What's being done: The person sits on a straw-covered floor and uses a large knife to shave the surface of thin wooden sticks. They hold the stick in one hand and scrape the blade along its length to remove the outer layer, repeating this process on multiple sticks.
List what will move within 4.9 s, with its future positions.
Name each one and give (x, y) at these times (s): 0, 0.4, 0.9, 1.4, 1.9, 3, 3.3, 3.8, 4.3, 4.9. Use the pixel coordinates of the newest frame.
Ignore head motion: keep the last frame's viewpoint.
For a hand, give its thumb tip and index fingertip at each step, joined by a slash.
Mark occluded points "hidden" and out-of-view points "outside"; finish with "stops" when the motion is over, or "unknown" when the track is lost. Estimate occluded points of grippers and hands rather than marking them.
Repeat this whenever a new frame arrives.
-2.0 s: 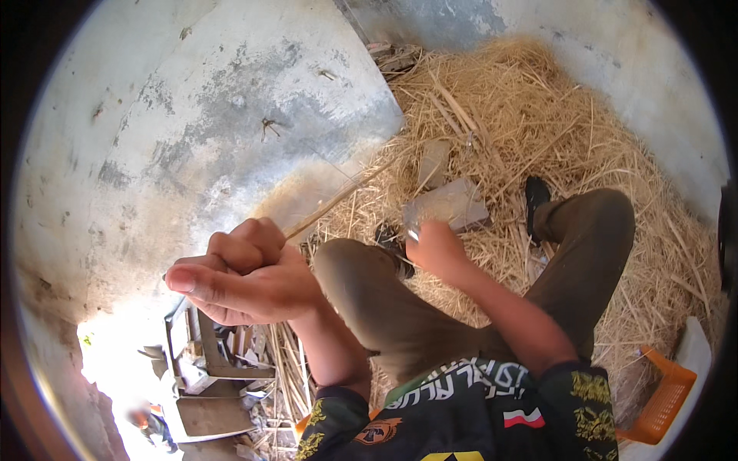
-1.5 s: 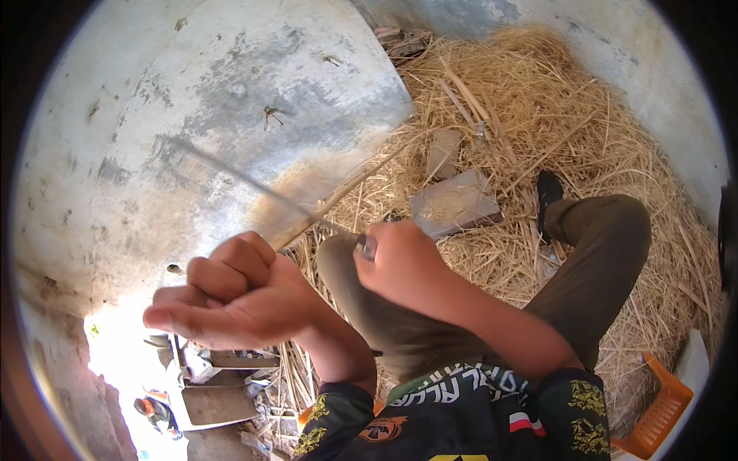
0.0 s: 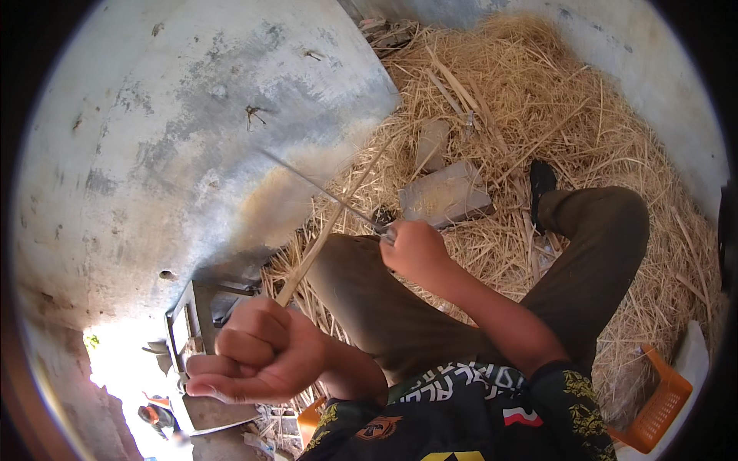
large machete-style knife: (334, 198) (322, 207) (300, 242) (459, 102) (535, 24) (460, 133) (467, 118) (489, 90) (483, 97) (506, 160)
long thin wooden stick: (322, 237) (331, 221) (312, 260) (359, 241) (495, 146) (457, 85) (464, 97) (495, 103) (494, 92) (494, 94)
left hand: (193, 380)/(237, 363) (205, 321)/(256, 317) (198, 429)/(242, 414) (180, 438)/(222, 439) (434, 325)/(405, 277) (480, 213)/(474, 220) (480, 206)/(479, 223) (494, 210)/(493, 225) (497, 212)/(497, 228) (501, 213)/(501, 227)
right hand: (387, 244)/(394, 243) (381, 253)/(393, 252) (388, 240)/(400, 233) (440, 150)/(449, 176) (513, 66)/(529, 88) (524, 122)/(533, 120) (530, 130)/(535, 126) (548, 112)/(549, 103) (543, 104)/(545, 96) (545, 110)/(547, 103)

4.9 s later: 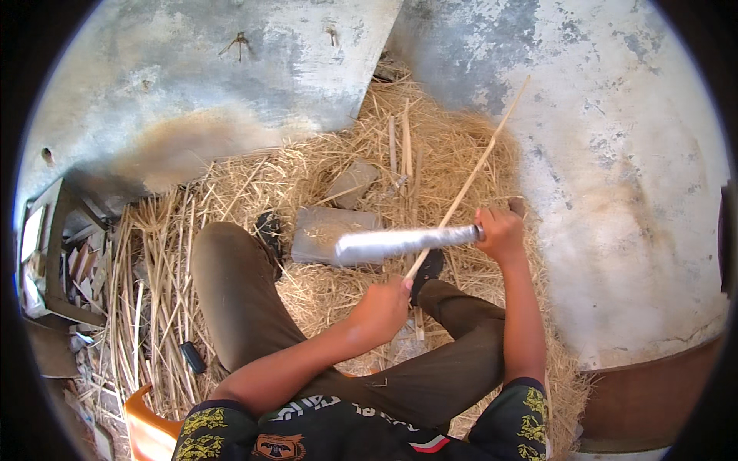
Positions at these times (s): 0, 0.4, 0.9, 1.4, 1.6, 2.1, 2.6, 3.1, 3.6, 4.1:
large machete-style knife: (424, 239) (458, 185) (452, 204) (443, 230) (546, 183) (543, 198) (552, 208) (549, 163) (422, 193) (386, 234)
long thin wooden stick: (465, 190) (479, 199) (478, 207) (476, 206) (505, 229) (485, 245) (441, 273) (485, 222) (445, 173) (436, 152)
left hand: (413, 287)/(403, 297) (416, 292)/(404, 303) (417, 295)/(406, 305) (415, 294)/(403, 307) (422, 309)/(409, 321) (386, 332)/(371, 344) (296, 391)/(282, 400) (378, 306)/(362, 314) (396, 260)/(383, 273) (391, 253)/(381, 272)
right hand: (483, 219)/(488, 216) (505, 213)/(509, 213) (511, 215)/(515, 213) (506, 221)/(508, 216) (537, 230)/(540, 231) (543, 215)/(544, 219) (553, 238)/(555, 240) (536, 212)/(536, 213) (468, 223)/(472, 222) (449, 232)/(459, 229)

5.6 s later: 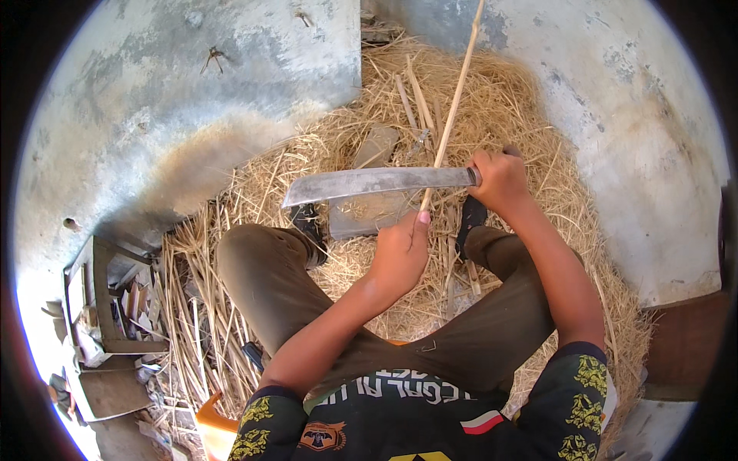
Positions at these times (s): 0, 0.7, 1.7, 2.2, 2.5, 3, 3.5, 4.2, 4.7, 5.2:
large machete-style knife: (398, 179) (551, 125) (396, 182) (400, 186) (421, 130) (448, 144) (442, 137) (461, 118) (442, 169) (439, 145)
long thin wooden stick: (453, 113) (490, 142) (420, 106) (435, 112) (448, 119) (456, 131) (448, 130) (459, 141) (476, 142) (471, 142)
left hand: (425, 214)/(420, 235) (439, 250)/(432, 270) (403, 211)/(399, 229) (410, 224)/(405, 243) (419, 230)/(413, 252) (423, 239)/(416, 260) (416, 230)/(407, 244) (426, 240)/(416, 252) (435, 247)/(425, 262) (437, 249)/(427, 266)
right hand: (468, 169)/(478, 167) (547, 138)/(550, 143) (470, 180)/(476, 176) (476, 170)/(481, 165) (487, 157)/(495, 159) (520, 149)/(527, 151) (508, 161)/(515, 163) (520, 156)/(526, 155) (510, 158)/(515, 155) (509, 168)/(513, 161)

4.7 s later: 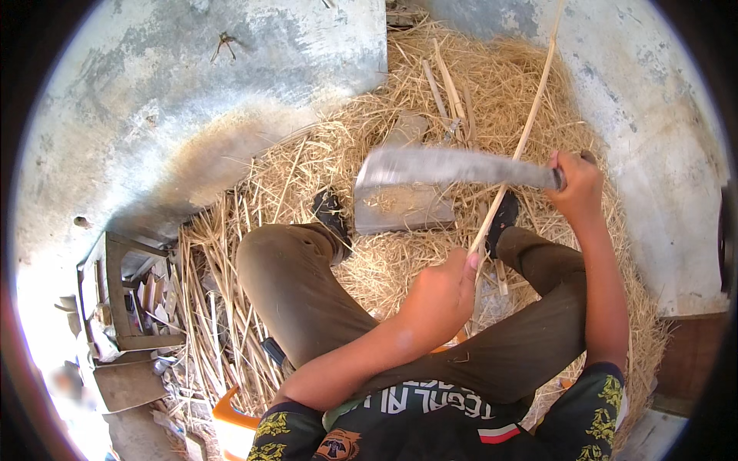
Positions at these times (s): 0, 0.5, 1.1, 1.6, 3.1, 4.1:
large machete-style knife: (479, 168) (475, 141) (555, 92) (495, 111) (609, 102) (486, 145)
long thin wooden stick: (521, 144) (516, 144) (533, 144) (508, 140) (572, 187) (521, 179)
left hand: (473, 259)/(461, 273) (474, 261)/(462, 277) (481, 271)/(469, 286) (473, 262)/(461, 279) (490, 296)/(469, 315) (468, 264)/(456, 296)
right hand: (551, 160)/(557, 158) (549, 171)/(553, 164) (577, 155)/(582, 160) (554, 150)/(561, 153) (602, 159)/(603, 167) (553, 164)/(558, 162)

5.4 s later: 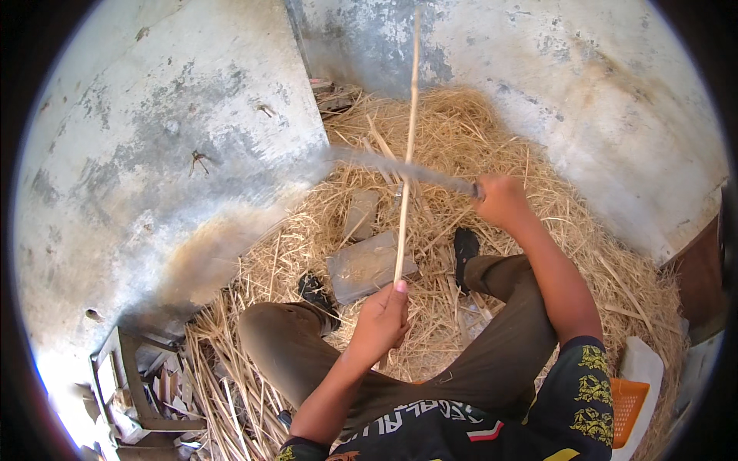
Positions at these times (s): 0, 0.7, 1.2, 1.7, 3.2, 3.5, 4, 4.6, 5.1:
large machete-style knife: (421, 174) (409, 168) (392, 216) (456, 109) (431, 113) (391, 211) (409, 169) (482, 135) (382, 187)
long thin wooden stick: (406, 190) (401, 197) (397, 184) (422, 182) (403, 185) (411, 186) (426, 193) (441, 207) (396, 201)
left hand: (402, 283)/(403, 309) (407, 292)/(411, 314) (395, 281)/(392, 296) (404, 292)/(399, 305) (398, 293)/(394, 306) (404, 293)/(399, 307) (410, 297)/(408, 324) (414, 297)/(409, 327) (386, 279)/(390, 310)
right hand: (476, 195)/(482, 189) (465, 184)/(471, 184) (461, 220)/(468, 215) (489, 158)/(497, 160) (471, 169)/(479, 172) (460, 186)/(469, 182) (466, 178)/(475, 177) (483, 160)/(491, 165) (450, 195)/(459, 194)

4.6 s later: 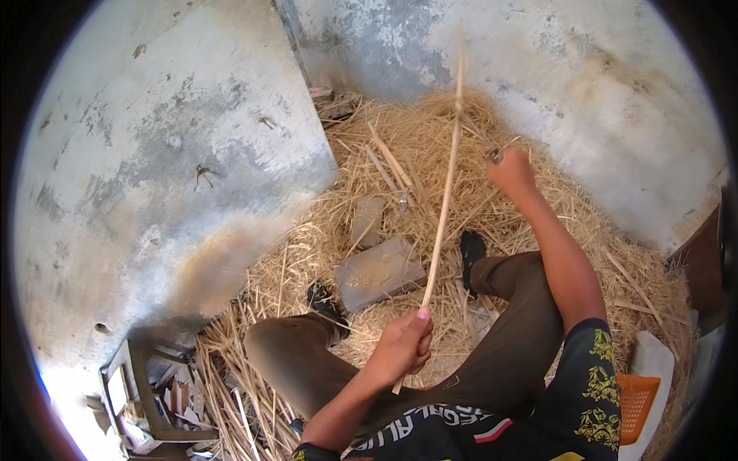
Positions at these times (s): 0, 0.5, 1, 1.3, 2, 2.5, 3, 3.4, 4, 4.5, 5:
large machete-style knife: (482, 138) (386, 196) (392, 188) (478, 135) (438, 158) (507, 147) (542, 94) (565, 101) (474, 120) (409, 159) (380, 204)
long thin wooden stick: (444, 213) (399, 210) (404, 207) (448, 215) (449, 216) (469, 219) (491, 202) (483, 203) (436, 204) (413, 193) (393, 203)
left hand: (421, 304)/(417, 334) (393, 288)/(398, 318) (402, 293)/(403, 323) (425, 301)/(424, 332) (432, 308)/(429, 338) (437, 309)/(432, 339) (437, 310)/(430, 340) (435, 308)/(437, 332) (413, 289)/(427, 311) (406, 289)/(407, 307) (395, 289)/(394, 303)
right hand: (484, 163)/(493, 168) (453, 201)/(461, 199) (454, 196)/(462, 194) (487, 164)/(494, 167) (491, 162)/(501, 163) (511, 161)/(515, 160) (515, 133)/(505, 138) (518, 124)/(514, 127) (449, 168)/(451, 172) (450, 183)/(466, 190) (437, 202)/(440, 197)

